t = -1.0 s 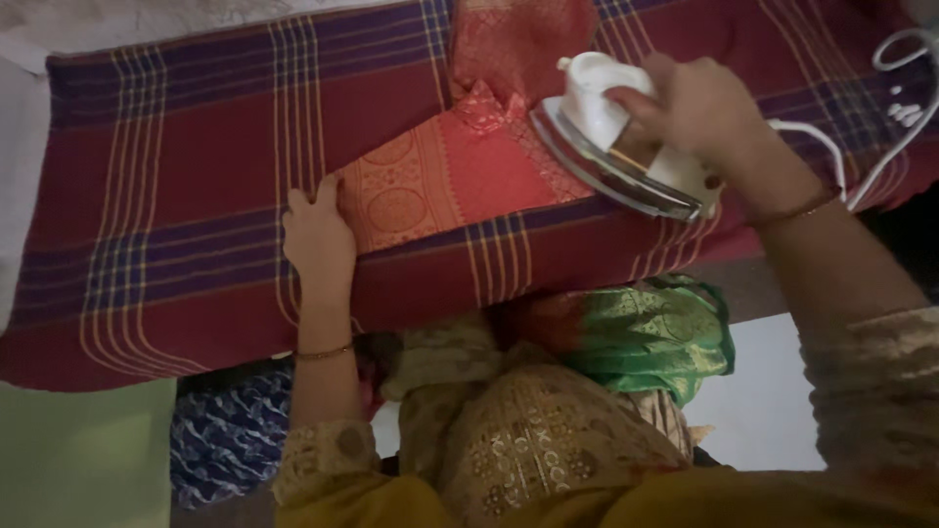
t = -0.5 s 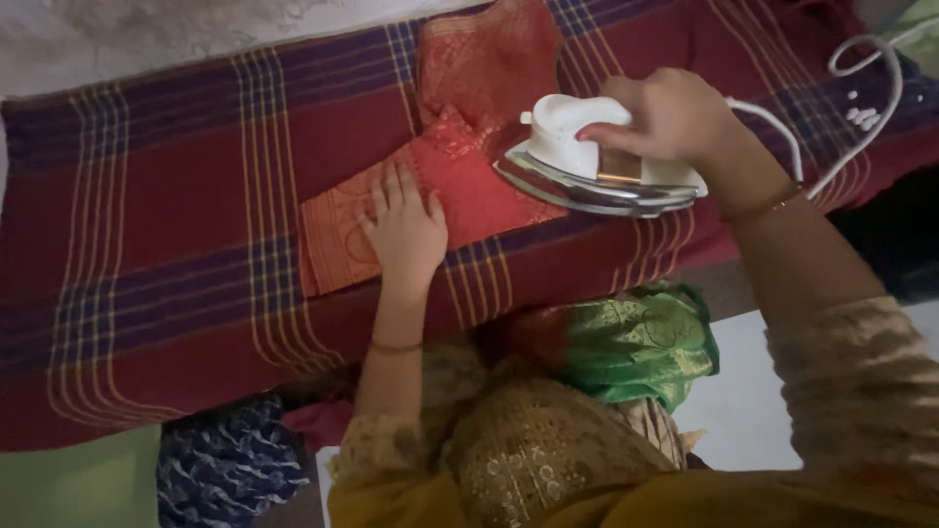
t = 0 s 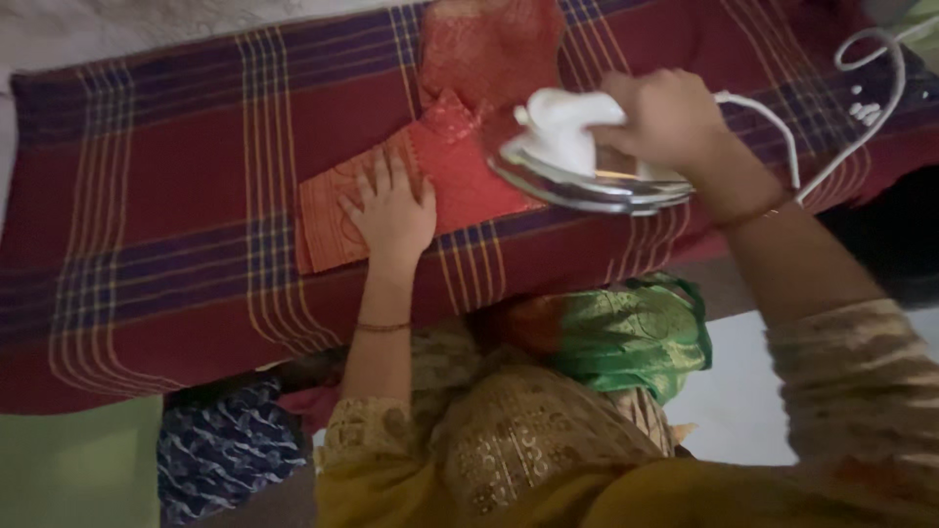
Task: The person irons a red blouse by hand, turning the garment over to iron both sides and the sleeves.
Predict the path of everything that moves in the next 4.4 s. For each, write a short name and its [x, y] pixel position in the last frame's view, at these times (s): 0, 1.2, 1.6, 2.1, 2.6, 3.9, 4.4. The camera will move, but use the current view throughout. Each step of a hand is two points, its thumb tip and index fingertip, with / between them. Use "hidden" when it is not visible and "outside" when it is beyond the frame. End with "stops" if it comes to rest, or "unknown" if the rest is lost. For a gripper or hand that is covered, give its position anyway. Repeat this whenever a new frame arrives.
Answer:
white electric iron: [590, 158] [688, 136] [683, 79] [677, 68] [686, 74] [551, 116] [554, 124]
red blouse with gold border: [462, 139] [462, 139] [462, 139] [467, 131] [475, 170] [480, 197] [485, 200]
left hand: [428, 179]/[390, 150] [400, 187]/[358, 161] [552, 189]/[550, 161] [535, 188]/[547, 166] [525, 252]/[544, 221] [397, 181]/[382, 166] [388, 178]/[366, 175]
right hand: [590, 134]/[618, 108] [704, 103]/[734, 87] [694, 33]/[717, 16] [678, 32]/[706, 3] [680, 36]/outside [536, 96]/[570, 80] [554, 97]/[570, 77]

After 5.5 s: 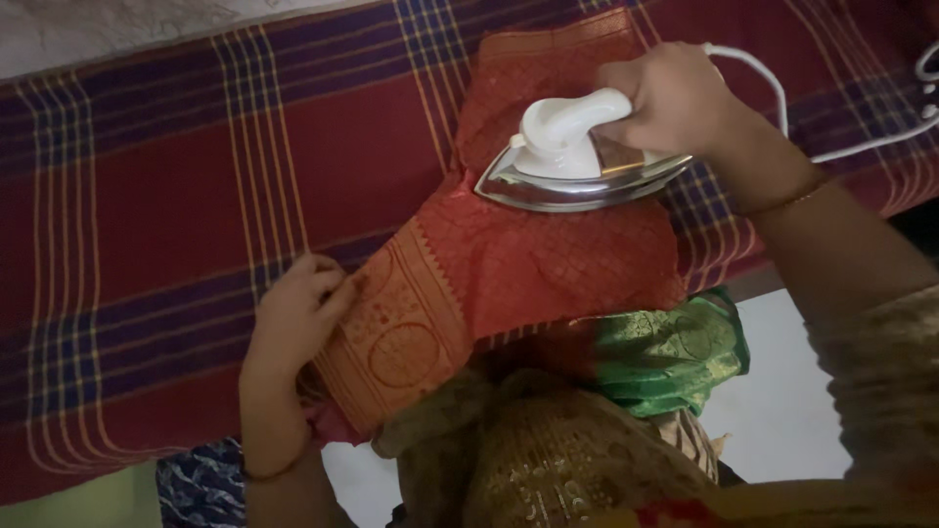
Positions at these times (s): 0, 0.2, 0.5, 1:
white electric iron: [584, 158] [572, 154] [553, 140] [563, 115]
red blouse with gold border: [499, 232] [496, 232] [493, 219] [492, 208]
left hand: [352, 280]/[344, 287] [353, 293]/[348, 308] stops
right hand: [595, 127]/[608, 105] [581, 123]/[597, 103] [552, 111]/[567, 90] [576, 68]/[590, 55]

